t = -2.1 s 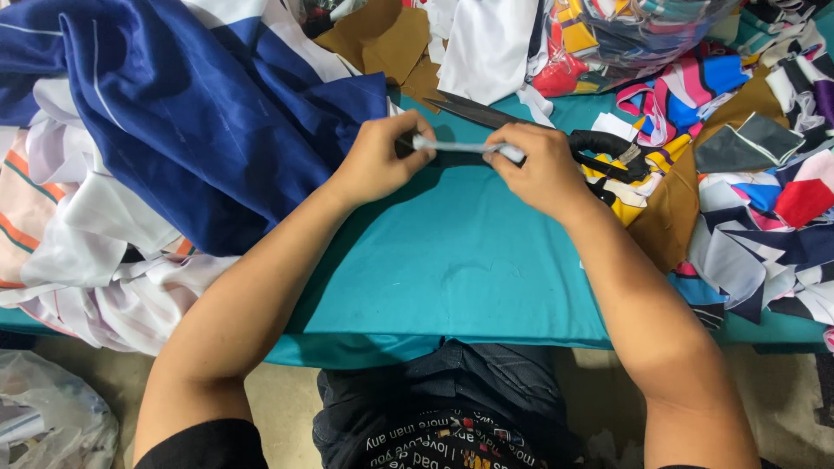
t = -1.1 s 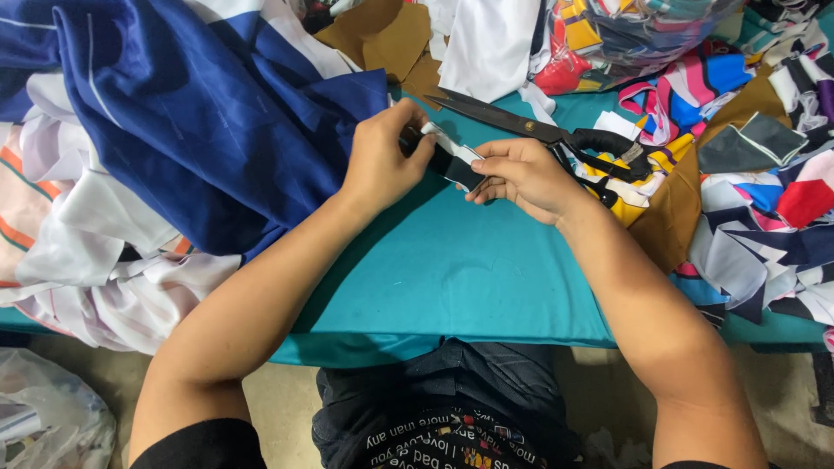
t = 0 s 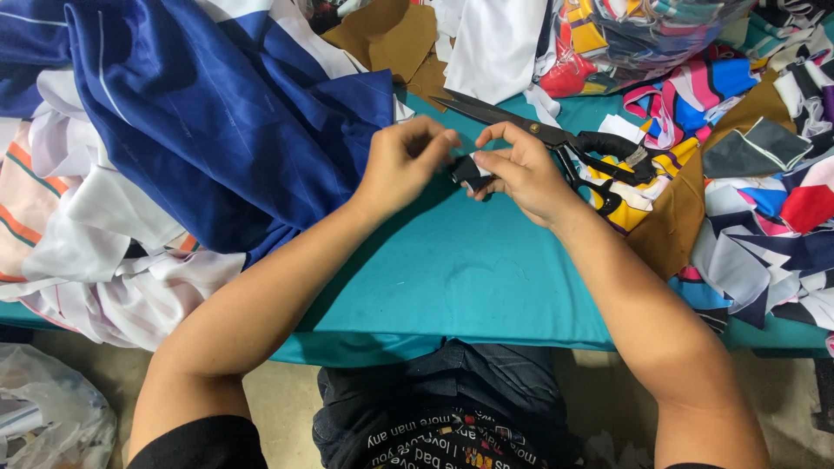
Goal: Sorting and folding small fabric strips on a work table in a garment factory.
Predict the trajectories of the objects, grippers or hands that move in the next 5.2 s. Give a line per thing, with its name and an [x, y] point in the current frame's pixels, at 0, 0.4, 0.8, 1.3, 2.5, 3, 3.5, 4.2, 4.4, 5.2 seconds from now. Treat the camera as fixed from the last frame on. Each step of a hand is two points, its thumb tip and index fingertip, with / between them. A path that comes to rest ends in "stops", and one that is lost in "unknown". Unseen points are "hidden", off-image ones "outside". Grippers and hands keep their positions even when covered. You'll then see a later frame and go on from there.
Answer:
dark grey and white fabric strip: [470, 171] [465, 190] [470, 182] [473, 164] [469, 166] [467, 157] [466, 159] [472, 167] [474, 169] [467, 164]
left hand: [457, 137]/[456, 148] [465, 170]/[479, 158] [461, 180]/[461, 170] [456, 164]/[465, 145] [452, 175]/[463, 150] [446, 161]/[455, 138] [443, 160]/[447, 149] [453, 168]/[462, 154] [459, 173]/[467, 152] [458, 158]/[458, 154]
right hand: [477, 157]/[473, 146] [476, 172]/[469, 162] [481, 169]/[469, 156] [477, 165]/[471, 163] [463, 181]/[465, 143] [472, 164]/[469, 157] [479, 166]/[476, 159] [464, 177]/[467, 149] [469, 174]/[465, 159] [463, 164]/[457, 159]

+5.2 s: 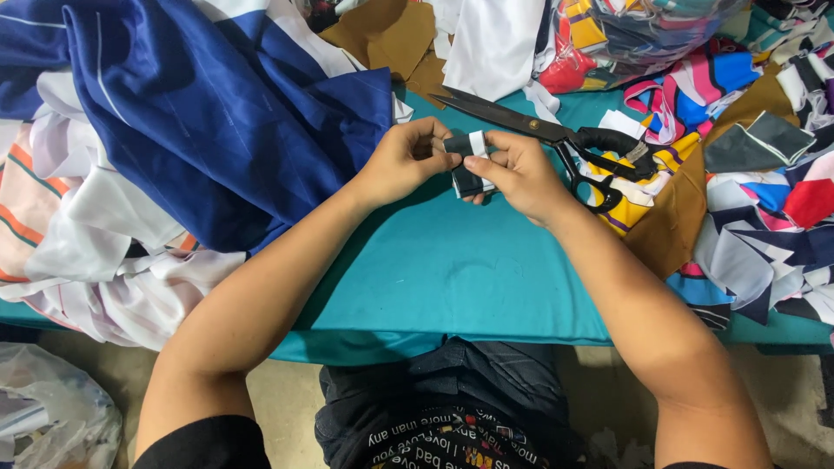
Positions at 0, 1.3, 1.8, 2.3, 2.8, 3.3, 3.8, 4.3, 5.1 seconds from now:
dark grey and white fabric strip: [468, 163] [465, 162] [459, 162] [458, 166] [462, 160] [465, 154] [470, 157] [492, 128] [492, 126]
left hand: [458, 157]/[459, 153] [453, 160]/[464, 146] [449, 158]/[459, 148] [445, 139]/[455, 146] [457, 170]/[460, 153] [455, 164]/[455, 157] [458, 162]/[460, 159] [487, 128]/[484, 122] [481, 130]/[482, 125]
right hand: [464, 162]/[457, 158] [479, 157]/[467, 142] [473, 162]/[462, 143] [479, 161]/[463, 155] [468, 171]/[464, 155] [472, 167]/[472, 150] [474, 159]/[471, 150] [492, 137]/[495, 124] [500, 136]/[497, 121]

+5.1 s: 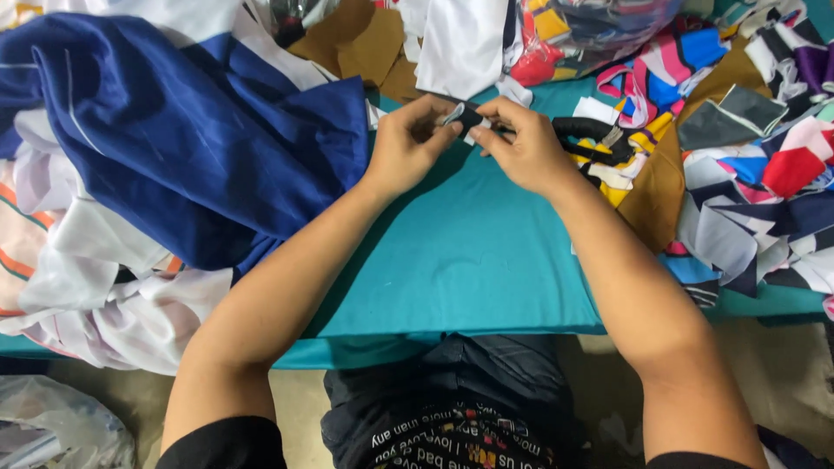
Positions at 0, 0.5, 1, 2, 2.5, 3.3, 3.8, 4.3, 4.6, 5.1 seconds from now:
dark grey and white fabric strip: [465, 120] [593, 32] hidden hidden hidden hidden hidden hidden hidden hidden
left hand: [454, 125]/[455, 120] [465, 136]/[463, 143] [460, 145]/[462, 151] [461, 147]/[460, 153] [463, 146]/[461, 153] [469, 149]/[466, 155] [466, 152]/[463, 156] [483, 155]/[479, 152] [551, 144]/[553, 135] [590, 130]/[596, 127]
right hand: [475, 130]/[471, 115] [613, 39]/[632, 29] [721, 35]/[677, 46] [602, 202]/[578, 162] [577, 249]/[557, 204] [573, 277]/[542, 244] [606, 231]/[600, 218] [644, 187]/[616, 214] [651, 181]/[630, 189] [682, 208]/[668, 163]

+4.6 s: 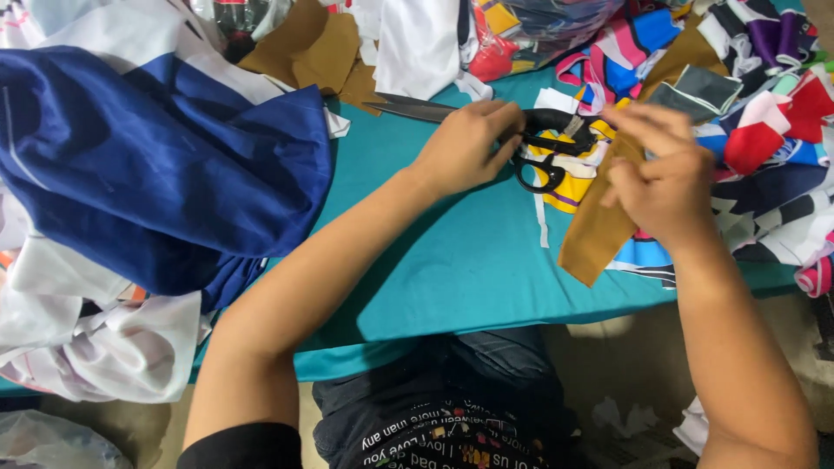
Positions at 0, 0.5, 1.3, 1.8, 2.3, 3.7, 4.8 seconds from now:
yellow strip with purple stripe: [568, 172] [568, 172] [568, 172] [567, 195] [559, 179] [385, 141] [388, 135]
small off-white fabric scrap: [577, 165] [577, 165] [577, 165] hidden hidden [426, 153] [440, 192]
left hand: [516, 139]/[517, 130] [554, 122]/[560, 118] [584, 156]/[587, 152] [595, 198]/[583, 190] [569, 187]/[565, 180] [338, 83]/[358, 105] [434, 193]/[434, 148]
right hand: [615, 170]/[596, 179] [644, 195]/[626, 152] [612, 165]/[607, 155] [611, 162]/[608, 153] [609, 161]/[606, 159] [433, 157]/[422, 137] [421, 139]/[422, 141]

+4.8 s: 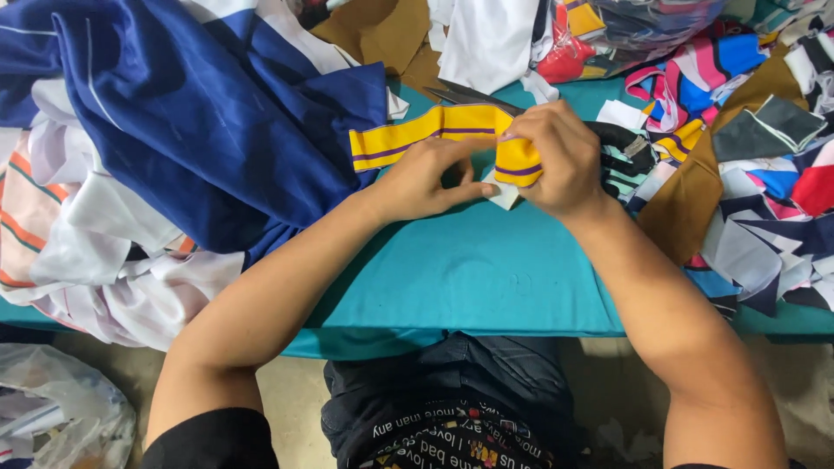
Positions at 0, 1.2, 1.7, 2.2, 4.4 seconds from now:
yellow strip with purple stripe: [469, 126] [486, 117] [482, 165] [456, 196] [513, 89]
left hand: [495, 191]/[502, 146] [438, 130]/[436, 126] [453, 150]/[449, 142] [454, 116]/[439, 126] [486, 175]/[506, 179]
right hand: [496, 135]/[498, 136] [570, 124]/[564, 126] [523, 178]/[506, 175] [474, 215]/[460, 215] outside

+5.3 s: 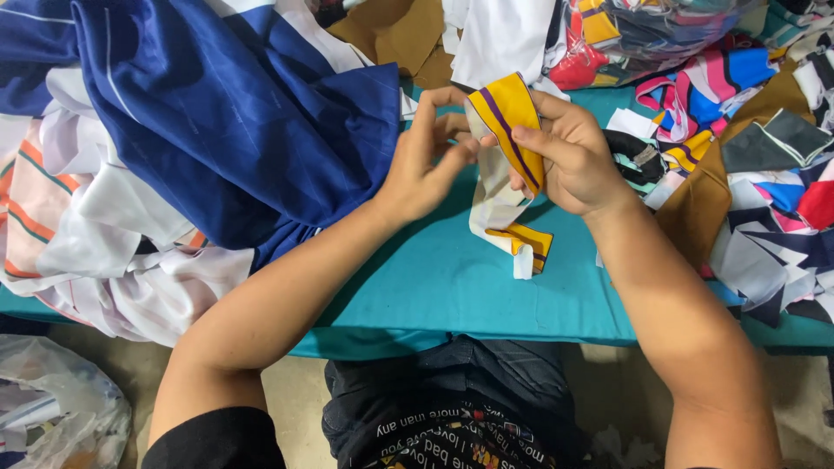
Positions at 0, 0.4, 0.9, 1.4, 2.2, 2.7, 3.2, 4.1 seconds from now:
yellow strip with purple stripe: [506, 163] [501, 170] [491, 159] [475, 146] [454, 121] [490, 172] [480, 161] [483, 170]
left hand: [473, 138]/[468, 112] [489, 152]/[496, 152] [468, 120]/[470, 92] [460, 114]/[438, 67] [415, 81]/[377, 45] [449, 117]/[457, 100] [459, 118]/[452, 134] [461, 156]/[466, 146]
right hand: [513, 130]/[491, 105] [507, 148]/[485, 117] [494, 154]/[476, 126] [475, 161]/[471, 146] [496, 158]/[474, 140] [486, 161]/[473, 163] [484, 175]/[483, 177] [486, 167]/[491, 179]

